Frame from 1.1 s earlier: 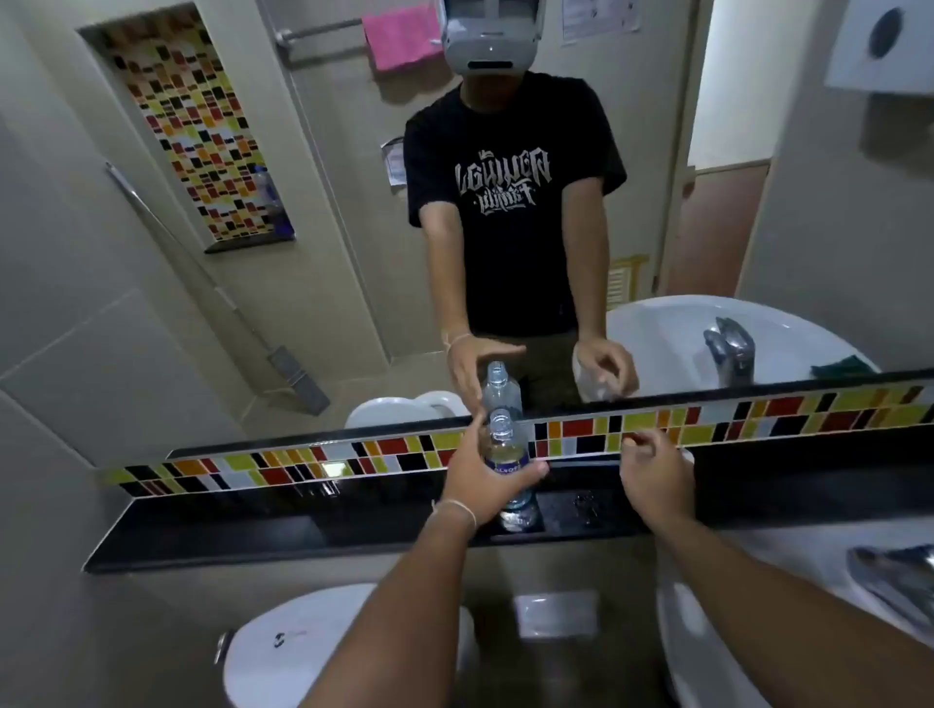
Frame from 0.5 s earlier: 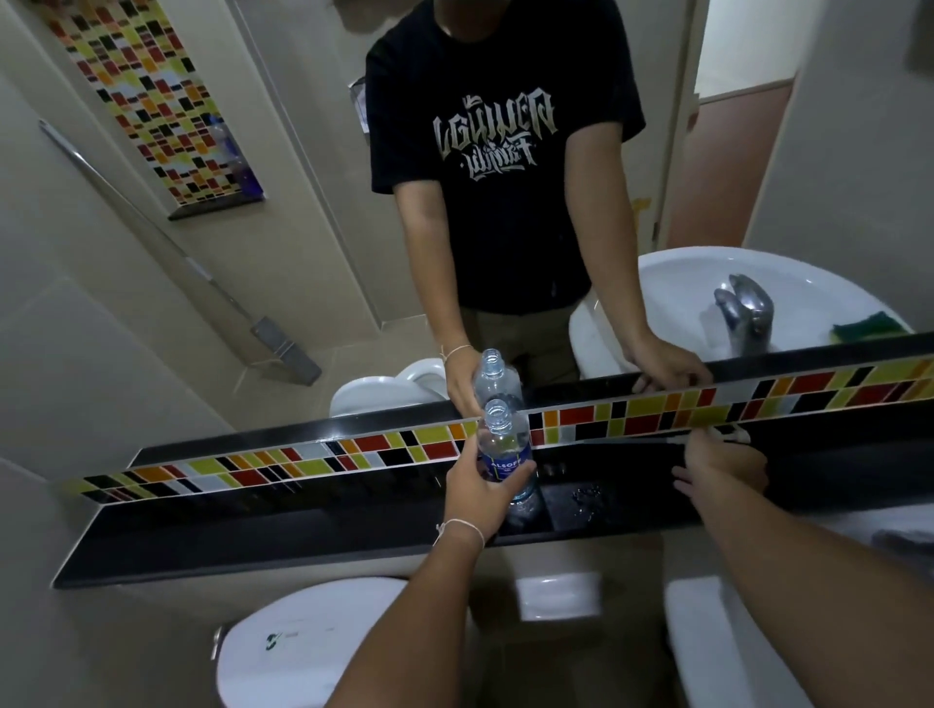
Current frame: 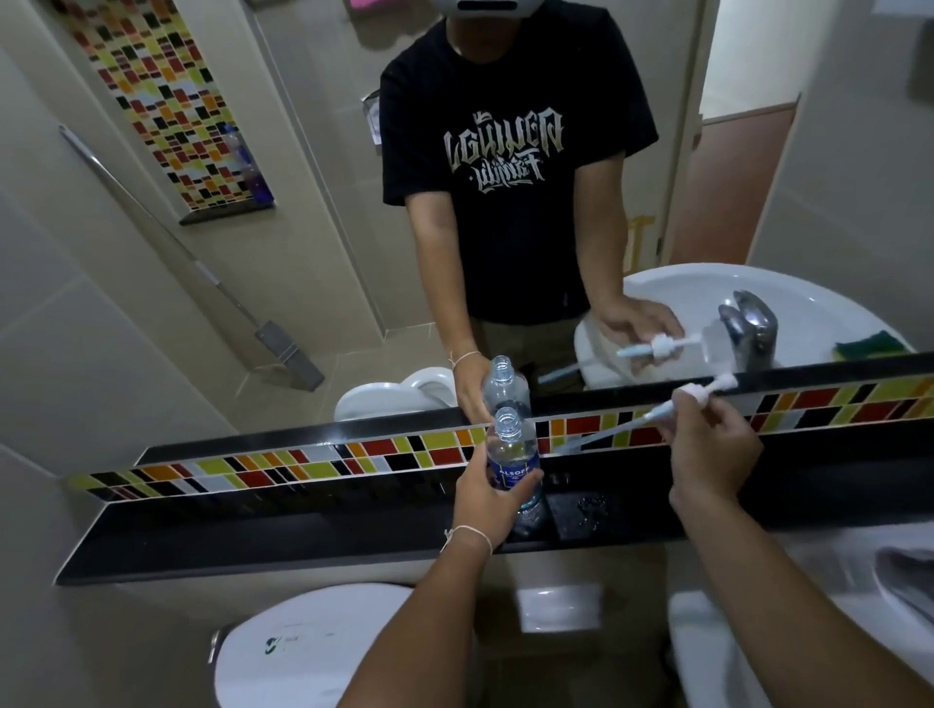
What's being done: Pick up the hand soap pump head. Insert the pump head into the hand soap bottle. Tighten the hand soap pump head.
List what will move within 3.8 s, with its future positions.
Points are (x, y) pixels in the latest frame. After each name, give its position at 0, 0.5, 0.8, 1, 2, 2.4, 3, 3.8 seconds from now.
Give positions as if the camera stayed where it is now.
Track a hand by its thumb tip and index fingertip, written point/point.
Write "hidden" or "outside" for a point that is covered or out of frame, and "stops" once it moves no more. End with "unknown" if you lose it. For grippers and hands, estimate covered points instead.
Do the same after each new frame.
white soap pump head with tube: (689, 397) (607, 305) (536, 350) (504, 409) (505, 418) (530, 432) (525, 423) (502, 420)
clear soap bottle with blue label: (512, 461) (512, 461) (520, 465) (519, 466) (520, 475) (533, 482) (527, 478) (512, 476)
left hand: (537, 476)/(507, 438) (542, 476)/(508, 433) (548, 482)/(516, 442) (546, 483)/(521, 444) (533, 504)/(521, 445) (541, 517)/(534, 446) (534, 512)/(527, 450) (523, 507)/(509, 444)
right hand: (677, 393)/(683, 389) (590, 321)/(619, 292) (526, 366)/(539, 339) (510, 405)/(508, 395) (511, 424)/(506, 418) (539, 443)/(522, 425) (513, 443)/(540, 430) (489, 437)/(500, 418)

